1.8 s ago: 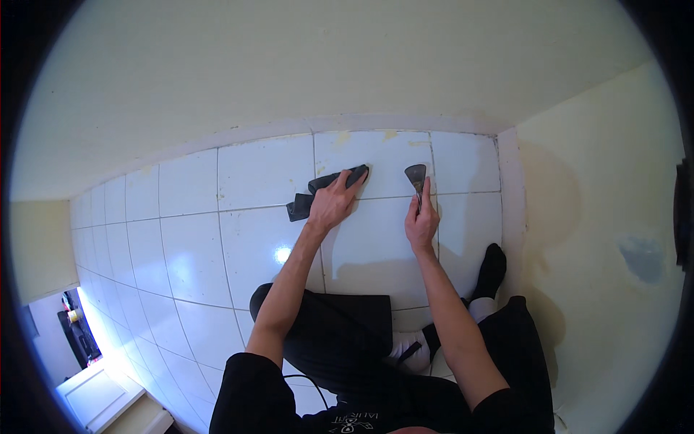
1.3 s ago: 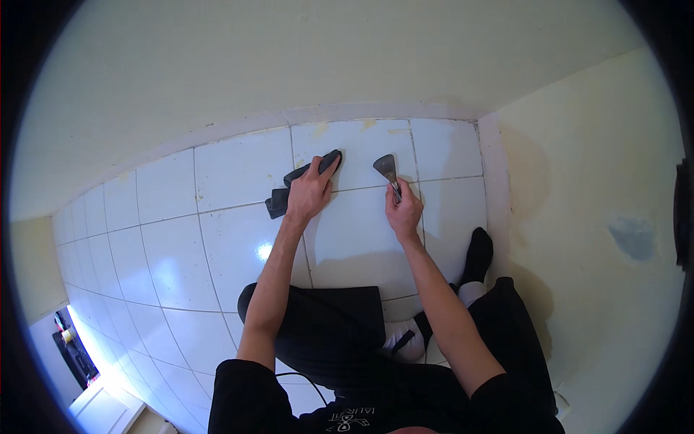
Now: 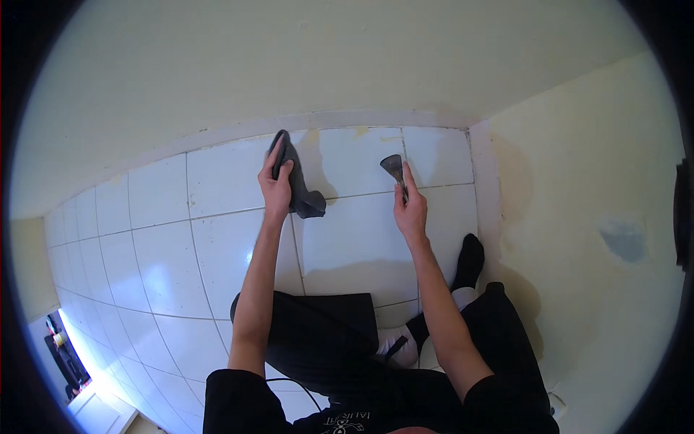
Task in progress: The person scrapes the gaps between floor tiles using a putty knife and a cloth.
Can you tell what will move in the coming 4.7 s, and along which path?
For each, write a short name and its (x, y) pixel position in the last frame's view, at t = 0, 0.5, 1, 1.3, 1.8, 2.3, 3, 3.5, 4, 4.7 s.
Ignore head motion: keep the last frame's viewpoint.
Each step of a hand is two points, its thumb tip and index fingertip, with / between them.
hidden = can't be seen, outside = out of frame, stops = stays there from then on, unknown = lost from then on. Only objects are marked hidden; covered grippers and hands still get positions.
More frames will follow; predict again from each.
dark gray cloth: (295, 179) (323, 189) (313, 176) stops
metal putty knife: (399, 178) (393, 163) (387, 158) stops
left hand: (289, 167)/(284, 138) (343, 205)/(359, 188) (321, 187)/(331, 165) stops
right hand: (398, 188)/(405, 166) (392, 177)/(393, 155) (386, 171)/(388, 150) (387, 170)/(389, 151) (388, 169)/(390, 149) (387, 167)/(388, 148) (388, 169)/(389, 147) (386, 162)/(392, 171) stops

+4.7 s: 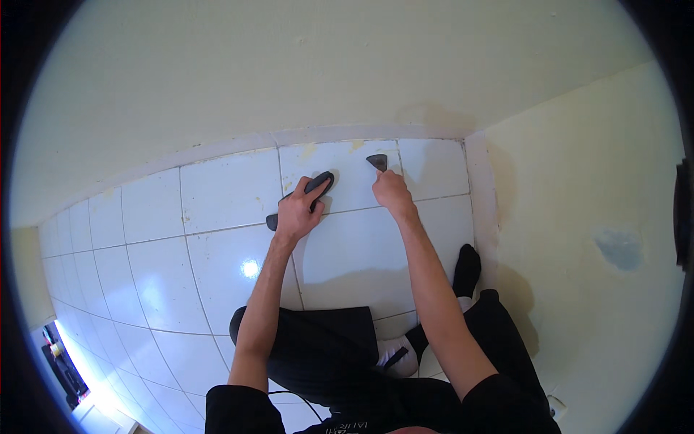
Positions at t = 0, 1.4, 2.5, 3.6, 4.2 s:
dark gray cloth: (308, 190) (307, 191) (308, 191) (308, 190) (300, 202)
metal putty knife: (382, 168) (380, 164) (380, 166) (379, 166) (379, 184)
left hand: (317, 203)/(328, 181) (317, 203)/(327, 181) (318, 203)/(329, 181) (319, 204)/(329, 182) (316, 214)/(329, 202)
right hand: (379, 174)/(382, 183) (375, 169)/(378, 179) (375, 171)/(378, 180) (375, 170)/(380, 180) (375, 195)/(390, 176)

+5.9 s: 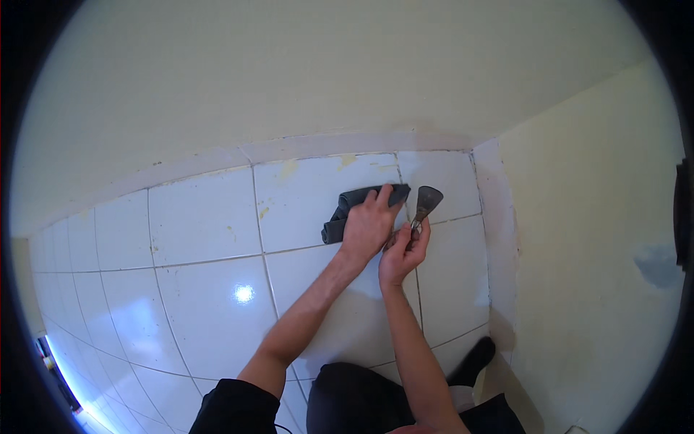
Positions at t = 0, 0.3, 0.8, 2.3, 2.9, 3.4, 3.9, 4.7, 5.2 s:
dark gray cloth: (358, 203) (300, 181) (320, 193) (298, 180) (296, 180) (303, 175) (328, 194) (296, 182) (297, 180)
metal putty knife: (421, 213) (406, 208) (401, 207) (426, 177) (412, 171) (429, 167) (426, 189) (453, 183) (428, 171)
left hand: (384, 213)/(397, 193) (325, 183)/(335, 162) (355, 203)/(371, 185) (319, 191)/(333, 173) (328, 186)/(337, 174) (336, 186)/(350, 172) (359, 195)/(375, 174) (324, 188)/(336, 172) (326, 189)/(337, 173)
right hand: (404, 225)/(418, 211) (396, 222)/(406, 207) (393, 221)/(416, 195) (417, 187)/(430, 168) (412, 188)/(417, 163) (428, 192)/(426, 171) (437, 214)/(437, 187) (483, 219)/(461, 193) (457, 166)/(441, 167)

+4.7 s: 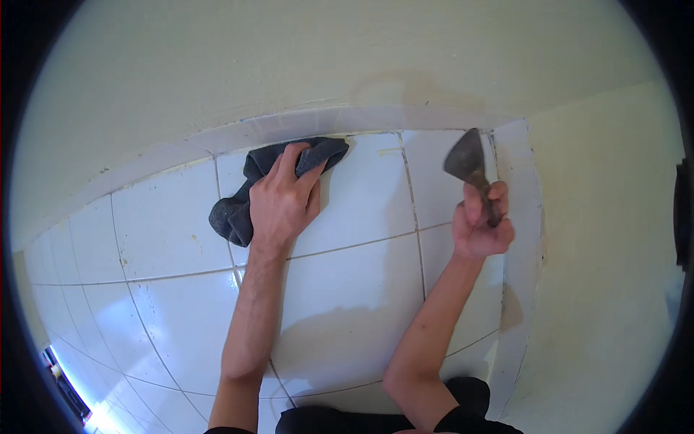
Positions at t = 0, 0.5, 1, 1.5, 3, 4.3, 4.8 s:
metal putty knife: (476, 176) (442, 157) (443, 161) (438, 164) (449, 166) (448, 166) (443, 161)
right hand: (512, 226)/(486, 190) (480, 153)/(459, 152) (478, 155)/(467, 157) (467, 150)/(456, 160) (497, 165)/(471, 163) (481, 156)/(475, 159) (479, 155)/(462, 159)

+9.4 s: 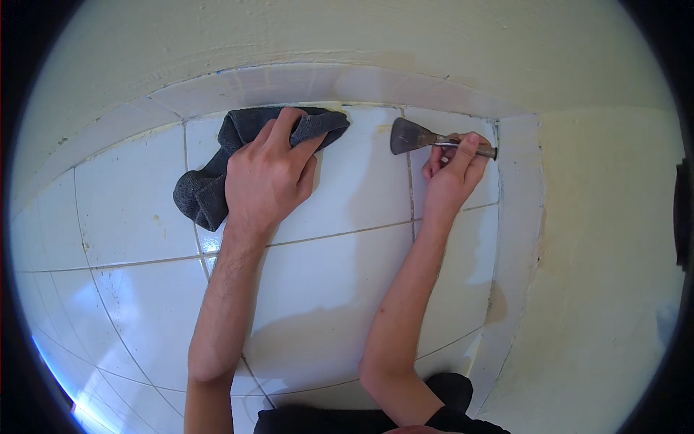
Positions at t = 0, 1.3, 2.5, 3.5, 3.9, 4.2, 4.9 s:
dark gray cloth: (248, 151) (247, 151) (342, 162) (304, 162) (285, 142) (296, 153) (257, 144)
metal putty knife: (439, 140) (420, 142) (475, 164) (455, 159) (456, 159) (457, 160) (465, 161)
left hand: (306, 153)/(316, 138) (302, 158)/(319, 136) (393, 177)/(408, 155) (370, 182)/(383, 159) (336, 151)/(348, 127) (358, 163)/(368, 140) (306, 140)/(309, 114)
right hand: (477, 137)/(463, 139) (458, 130)/(441, 135) (510, 171)/(494, 171) (498, 161)/(483, 161) (499, 164)/(483, 163) (501, 165)/(485, 164) (504, 169)/(490, 167)

